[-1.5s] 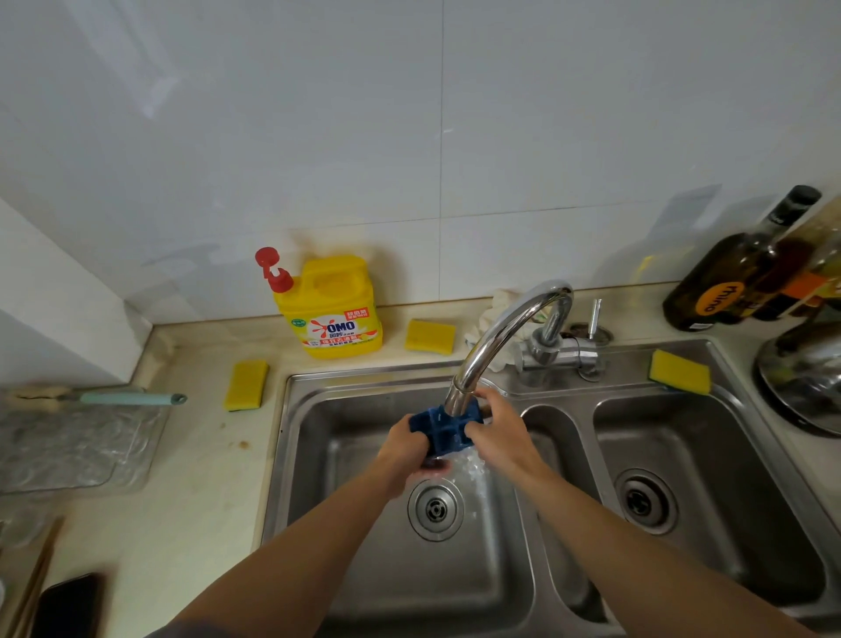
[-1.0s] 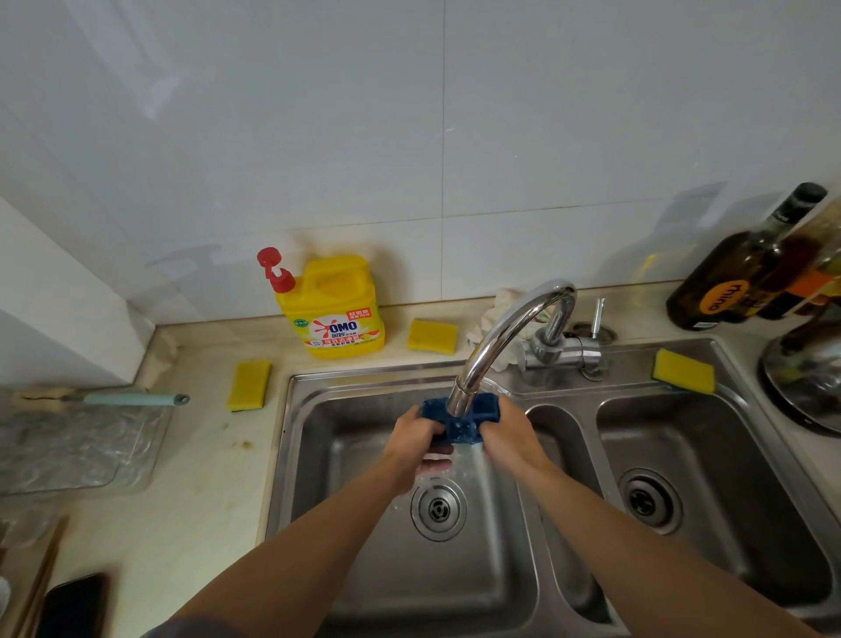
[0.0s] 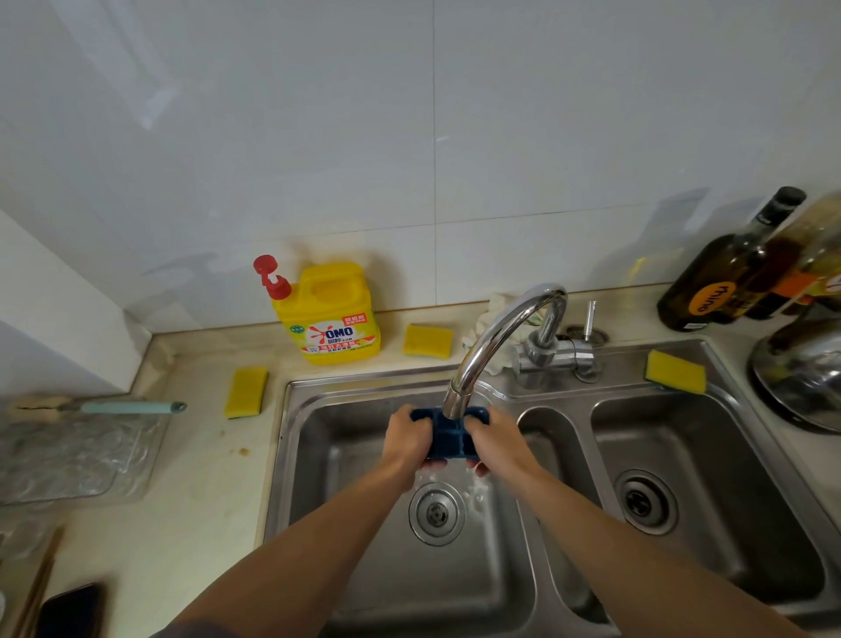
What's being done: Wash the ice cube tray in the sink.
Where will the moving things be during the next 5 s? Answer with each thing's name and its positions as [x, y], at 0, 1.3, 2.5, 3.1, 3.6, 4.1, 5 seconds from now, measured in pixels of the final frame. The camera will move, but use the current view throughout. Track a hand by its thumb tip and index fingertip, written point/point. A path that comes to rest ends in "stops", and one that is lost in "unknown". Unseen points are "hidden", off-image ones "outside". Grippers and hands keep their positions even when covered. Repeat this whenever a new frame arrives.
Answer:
blue silicone ice cube tray: [449, 433] [473, 433] [468, 424] [461, 440] [442, 438] [499, 469] [733, 508]
left hand: [429, 421]/[434, 417] [417, 398]/[451, 418] [413, 396]/[453, 411] [429, 406]/[440, 423] [404, 406]/[424, 419] [466, 441]/[477, 454] [585, 478]/[578, 496]
right hand: [468, 419]/[462, 419] [499, 410]/[482, 422] [499, 400]/[485, 409] [498, 412]/[480, 434] [464, 403]/[444, 441] [510, 461]/[512, 465] [733, 520]/[747, 492]

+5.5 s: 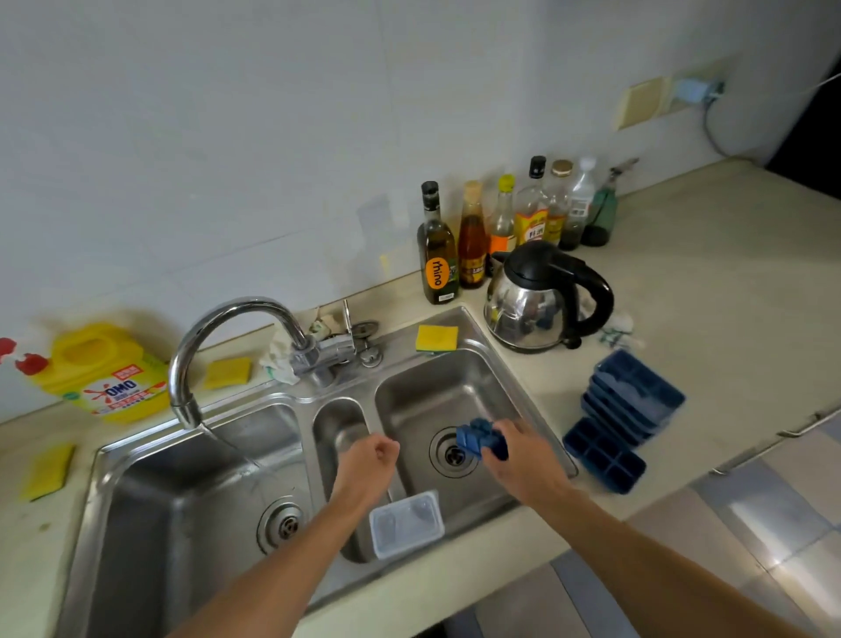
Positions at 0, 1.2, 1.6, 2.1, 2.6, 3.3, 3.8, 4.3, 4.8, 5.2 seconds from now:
blue silicone ice cube tray: [482, 439] [503, 409] [579, 446] [605, 451] stops
blue silicone ice cube tray: [639, 391] [639, 391] [639, 391] [637, 388] [612, 374] [334, 415] [265, 453] [229, 450] [232, 443] [207, 459]
translucent plastic tray lid: [641, 384] [641, 384] [641, 384] [636, 383] [610, 371] [337, 410] [273, 445] [245, 444] [248, 439] [289, 434]
left hand: [392, 445]/[398, 456] [466, 403]/[476, 397] [537, 430]/[556, 434] [567, 429]/[578, 432] [558, 410]/[557, 417] [301, 415]/[342, 408] [236, 441]/[273, 442] [210, 427]/[248, 446] [231, 428]/[246, 441] [208, 418]/[215, 450]
right hand: [483, 446]/[491, 427] [532, 391]/[522, 413] [637, 363]/[632, 361] [641, 410]/[641, 371] [618, 398]/[615, 361] [324, 444]/[333, 401] [251, 465]/[267, 445] [199, 454]/[221, 447] [215, 437]/[235, 434] [250, 440]/[282, 427]

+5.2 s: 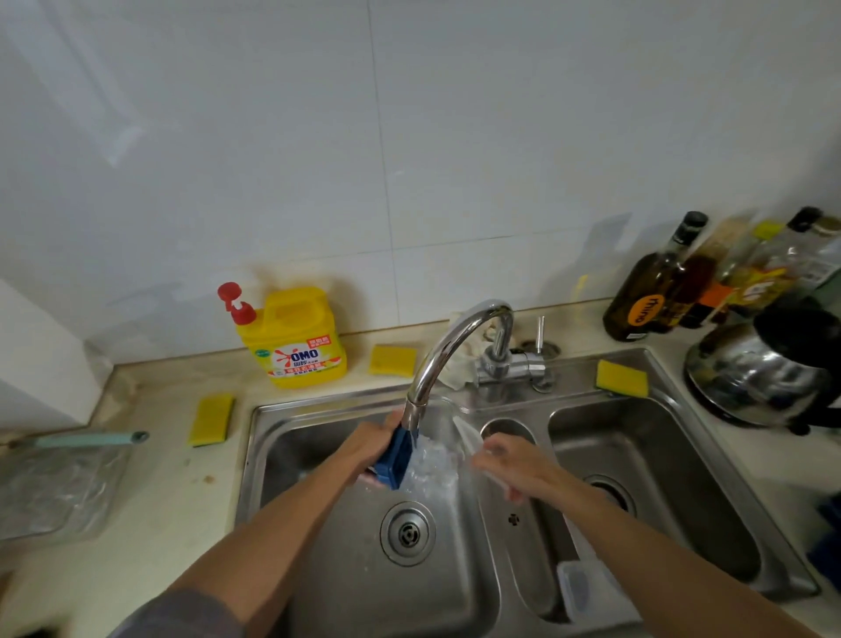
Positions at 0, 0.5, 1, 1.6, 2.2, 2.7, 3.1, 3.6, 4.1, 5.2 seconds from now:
blue silicone ice cube tray: [392, 456] [416, 432] [424, 443] [420, 451] [426, 449] [431, 440] [423, 442] [411, 443] [437, 452] [416, 441]
translucent plastic tray lid: [478, 451] [549, 516] [590, 590] [590, 590] [590, 590] hidden hidden hidden hidden hidden
left hand: [398, 413]/[397, 448] [399, 427]/[414, 430] [407, 419]/[421, 427] [403, 417]/[421, 430] [406, 454]/[413, 443] [407, 452]/[416, 438] [402, 447]/[407, 432] [410, 456]/[405, 444] [420, 441]/[418, 441] [386, 430]/[398, 429]
right hand: [467, 456]/[477, 443] [572, 559]/[567, 511] [645, 619]/[604, 541] [505, 507]/[500, 462] [448, 440]/[441, 440] [455, 453]/[448, 434] [444, 454]/[432, 447] [422, 452]/[420, 436] [461, 445]/[454, 441] [440, 450]/[431, 431]

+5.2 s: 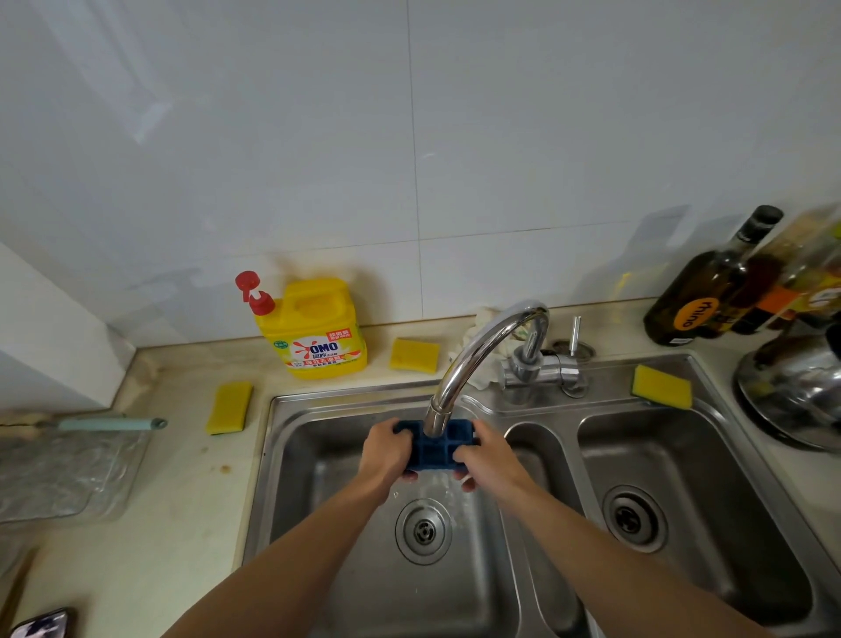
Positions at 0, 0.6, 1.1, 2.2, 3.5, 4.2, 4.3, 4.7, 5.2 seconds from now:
blue silicone ice cube tray: [436, 445] [445, 443] [447, 443] [455, 452] [447, 453] [431, 444] [430, 444] [425, 449] [438, 441]
left hand: [406, 432]/[418, 430] [425, 457]/[434, 431] [423, 453]/[430, 433] [425, 454]/[439, 430] [435, 473]/[449, 445] [403, 442]/[411, 428] [402, 437]/[412, 423] [416, 459]/[418, 441] [404, 417]/[420, 423]
right hand: [462, 457]/[453, 436] [469, 458]/[460, 430] [450, 456]/[462, 437] [477, 450]/[472, 447] [454, 451]/[451, 445] [461, 450]/[456, 429] [462, 450]/[453, 424] [441, 440]/[444, 425] [470, 426]/[463, 438]

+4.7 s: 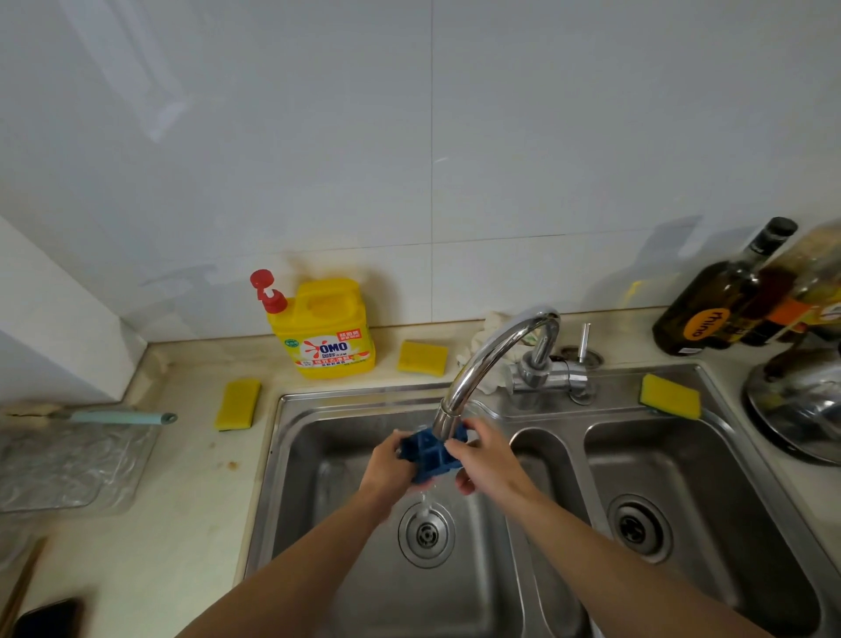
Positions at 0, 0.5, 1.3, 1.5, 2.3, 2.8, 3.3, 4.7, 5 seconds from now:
blue silicone ice cube tray: [432, 451] [446, 444] [441, 458] [457, 463] [500, 481] [670, 449] outside [821, 506] outside
left hand: [422, 461]/[425, 443] [412, 418]/[428, 425] [399, 431]/[419, 437] [417, 430]/[439, 440] [449, 455]/[458, 463] [503, 484]/[517, 498] [640, 519]/[659, 539] [717, 480]/[725, 465] [785, 499]/[792, 487]
right hand: [449, 442]/[452, 428] [478, 429]/[471, 441] [483, 432]/[466, 460] [494, 430]/[474, 466] [511, 477]/[511, 483] [665, 464]/[681, 432] outside [836, 518]/[832, 501] outside

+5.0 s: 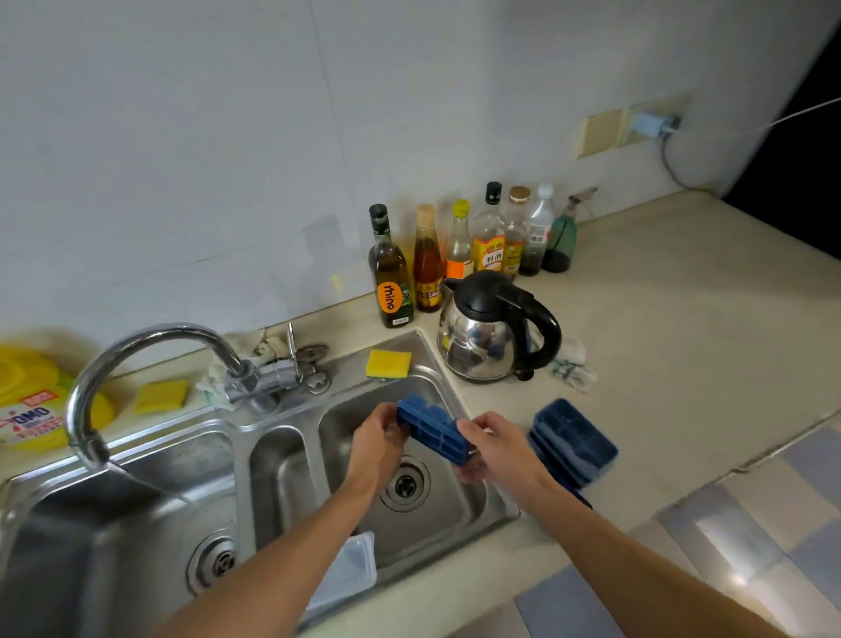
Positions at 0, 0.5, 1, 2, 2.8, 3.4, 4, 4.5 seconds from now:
blue silicone ice cube tray: [435, 430] [524, 482] [550, 494] stops
blue silicone ice cube tray: [574, 441] [574, 441] [574, 441] [513, 415] [196, 491] [140, 501] [158, 483] [151, 472]
translucent plastic tray lid: [577, 434] [577, 434] [577, 434] [514, 410] [199, 483] [147, 497] [214, 467] [293, 537]
left hand: [406, 422]/[407, 411] [489, 465]/[494, 471] [523, 473]/[519, 482] [454, 437]/[464, 454] [162, 470]/[217, 474] [137, 468]/[171, 492] [156, 457]/[168, 481] [139, 456]/[161, 461]
right hand: [458, 422]/[464, 436] [564, 465]/[564, 480] [588, 495]/[583, 492] [512, 438]/[519, 402] [170, 515]/[187, 488] [106, 502]/[135, 490] [201, 490]/[223, 469] [319, 565]/[308, 514]

